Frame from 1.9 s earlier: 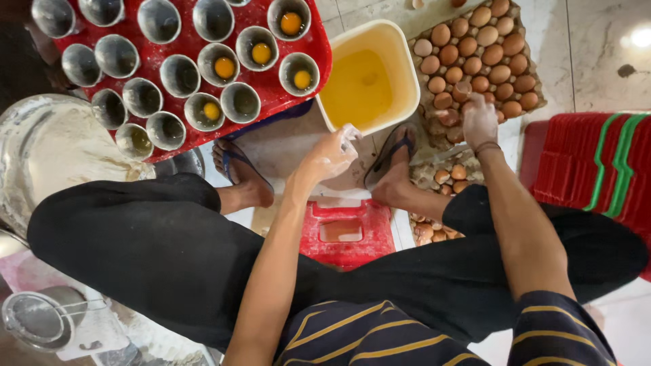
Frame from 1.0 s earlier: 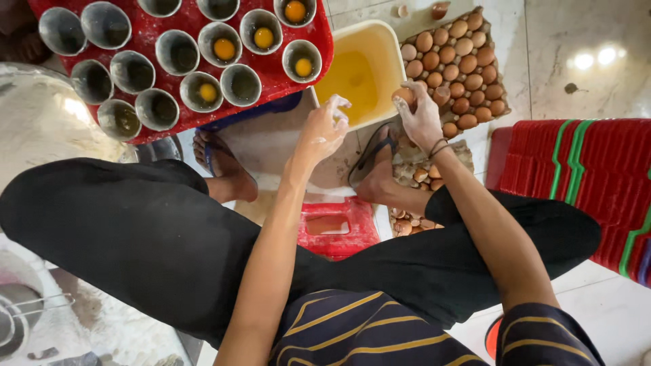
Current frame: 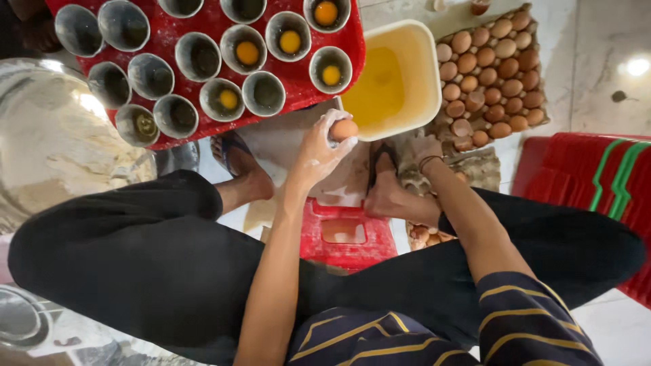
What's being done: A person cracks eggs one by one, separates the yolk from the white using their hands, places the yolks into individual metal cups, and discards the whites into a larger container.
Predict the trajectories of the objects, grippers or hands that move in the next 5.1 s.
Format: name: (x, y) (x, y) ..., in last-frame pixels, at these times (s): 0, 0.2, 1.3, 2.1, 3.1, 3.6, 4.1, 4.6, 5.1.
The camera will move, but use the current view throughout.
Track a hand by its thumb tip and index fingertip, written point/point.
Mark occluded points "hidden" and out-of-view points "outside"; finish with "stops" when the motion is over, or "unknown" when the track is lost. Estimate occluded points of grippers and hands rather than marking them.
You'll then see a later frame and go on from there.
brown egg: (344, 129) (342, 123) (344, 120) (400, 117) (435, 104) (434, 93) (445, 88) (470, 88) (471, 83)
left hand: (356, 142)/(349, 118) (354, 136)/(346, 111) (356, 130)/(348, 108) (412, 126)/(398, 105) (403, 122)/(405, 101) (427, 107)/(439, 80) (441, 100)/(451, 69) (457, 93)/(441, 61) (415, 112)/(414, 87)
right hand: (416, 153)/(420, 143) (421, 148)/(417, 142) (357, 147)/(362, 139) (460, 122)/(463, 120) (429, 109)/(436, 86) (442, 90)/(437, 86) (461, 95)/(451, 81) (487, 89)/(469, 72) (489, 86)/(481, 65)

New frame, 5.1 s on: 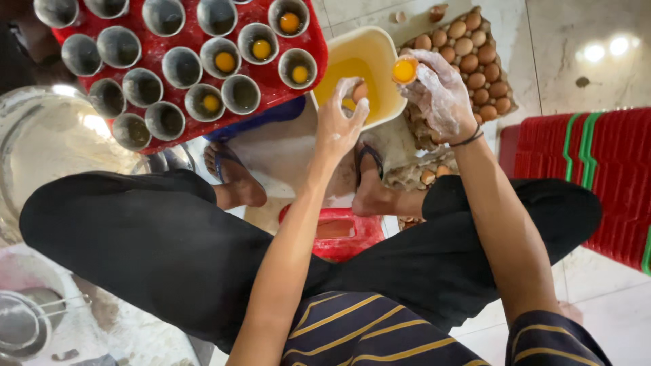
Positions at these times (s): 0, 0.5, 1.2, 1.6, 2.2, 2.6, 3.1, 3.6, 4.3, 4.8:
brown egg: (404, 70) (304, 62) (360, 70) (452, 92) (449, 110) stops
brown egg: hidden hidden hidden hidden (459, 123) (458, 124) (408, 97) (393, 95) (408, 69) (408, 67)
left hand: (363, 102)/(361, 82) (348, 123)/(346, 111) (356, 79)/(343, 63) (394, 91)/(392, 67) (347, 112)/(348, 91) (346, 116)/(345, 93) (339, 114)/(342, 94) (378, 110)/(380, 82) (388, 81)/(394, 52) (374, 94)/(371, 68)
right hand: (420, 71)/(412, 56) (305, 60)/(297, 46) (378, 65)/(380, 62) (459, 89)/(458, 88) (453, 122)/(472, 119) (451, 125)/(464, 127) (407, 107)/(411, 91) (396, 97)/(394, 87) (397, 86)/(396, 55) (404, 85)/(404, 54)

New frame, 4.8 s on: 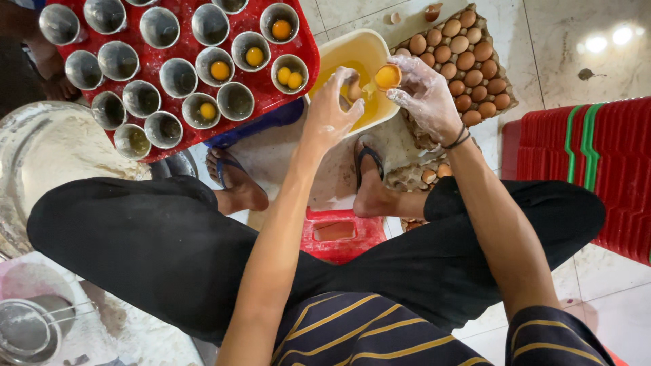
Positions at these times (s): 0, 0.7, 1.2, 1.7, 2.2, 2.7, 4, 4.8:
brown egg: (386, 77) (387, 73) (359, 46) (273, 17) (354, 62) (459, 117) hidden hidden
brown egg: (471, 118) (471, 118) (471, 118) (471, 118) (471, 118) hidden (391, 100) (384, 75)
left hand: (361, 102)/(357, 77) (373, 114)/(374, 68) (347, 124)/(341, 100) (335, 125)/(330, 105) (353, 71)/(339, 54) (390, 106)/(394, 83) (333, 115)/(334, 97) (382, 95)/(382, 64)
right hand: (388, 92)/(388, 62) (382, 87)/(392, 59) (345, 56)/(363, 45) (285, 31)/(263, 2) (369, 78)/(369, 53) (452, 122)/(464, 110) (388, 113)/(388, 94) (383, 88)/(388, 64)

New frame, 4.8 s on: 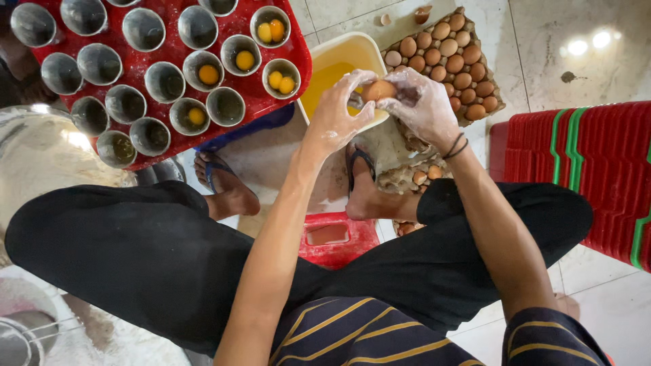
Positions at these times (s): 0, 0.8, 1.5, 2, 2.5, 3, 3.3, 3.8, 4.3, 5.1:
brown egg: (379, 91) (393, 76) (389, 74) (380, 75) (359, 56) (230, 55) (224, 44) (362, 73) (464, 113) (461, 116)
left hand: (375, 108)/(376, 77) (366, 95)/(367, 68) (355, 103)/(344, 65) (371, 115)/(367, 67) (342, 129)/(321, 93) (324, 127)/(315, 111) (326, 128)/(315, 114) (357, 86)/(348, 64) (387, 101)/(386, 76) (332, 105)/(327, 86)
right hand: (377, 101)/(381, 77) (400, 89)/(399, 61) (391, 87)/(394, 59) (381, 88)/(389, 70) (359, 70)/(368, 55) (234, 72)/(229, 46) (232, 59)/(228, 37) (376, 89)/(377, 68) (469, 121)/(470, 109) (405, 100)/(416, 80)

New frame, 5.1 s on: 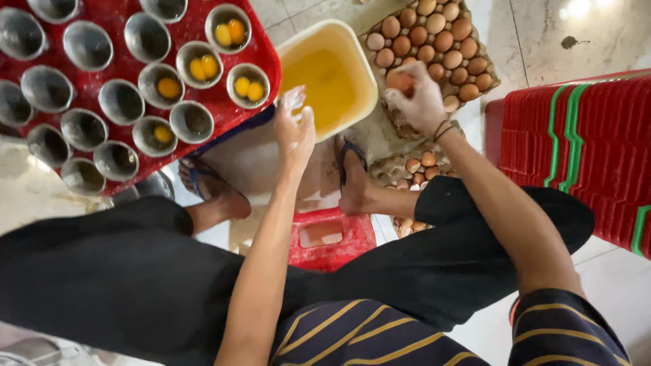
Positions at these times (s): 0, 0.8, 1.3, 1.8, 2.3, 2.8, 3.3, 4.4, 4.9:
brown egg: (401, 80) (353, 103) (347, 96) (351, 79) (358, 73) (354, 74) (358, 65) stops
left hand: (308, 107)/(301, 88) (350, 119)/(350, 87) (342, 109)/(337, 82) (338, 84)/(337, 54) (315, 93)/(313, 87) (330, 101)/(329, 60) (341, 121)/(341, 87) (312, 129)/(307, 123) (314, 130)/(308, 125)
right hand: (388, 93)/(398, 71) (357, 90)/(353, 93) (352, 109)/(339, 81) (364, 95)/(351, 61) (359, 89)/(360, 62) (361, 91)/(359, 62) (352, 83)/(364, 56) stops

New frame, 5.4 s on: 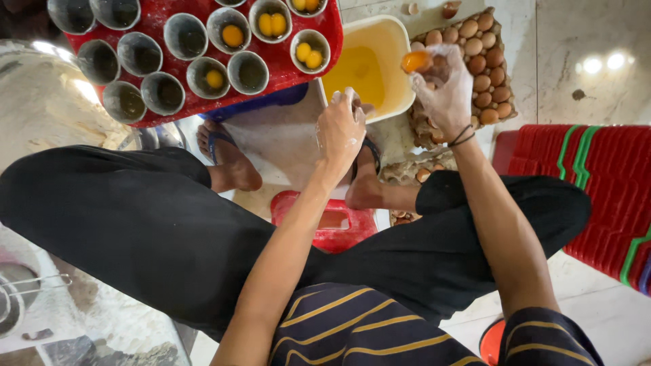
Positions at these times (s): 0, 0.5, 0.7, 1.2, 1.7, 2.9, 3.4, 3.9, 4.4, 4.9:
brown egg: (416, 62) outside outside outside (445, 64) hidden hidden hidden hidden hidden
brown egg: hidden hidden hidden hidden hidden (418, 95) (408, 101) (411, 80) (429, 63) (439, 55)
left hand: (358, 109)/(355, 105) (345, 106)/(344, 101) (342, 106)/(340, 99) (326, 88)/(328, 85) (423, 58)/(430, 48) (361, 103)/(359, 70) (365, 108)/(370, 84) (401, 94)/(409, 71) (423, 81)/(424, 54) (443, 58)/(440, 41)
right hand: (415, 73)/(426, 54) outside outside outside (438, 76)/(455, 60) (418, 102)/(422, 83) (403, 108)/(406, 89) (413, 80)/(416, 75) (436, 81)/(431, 46) (445, 72)/(444, 38)

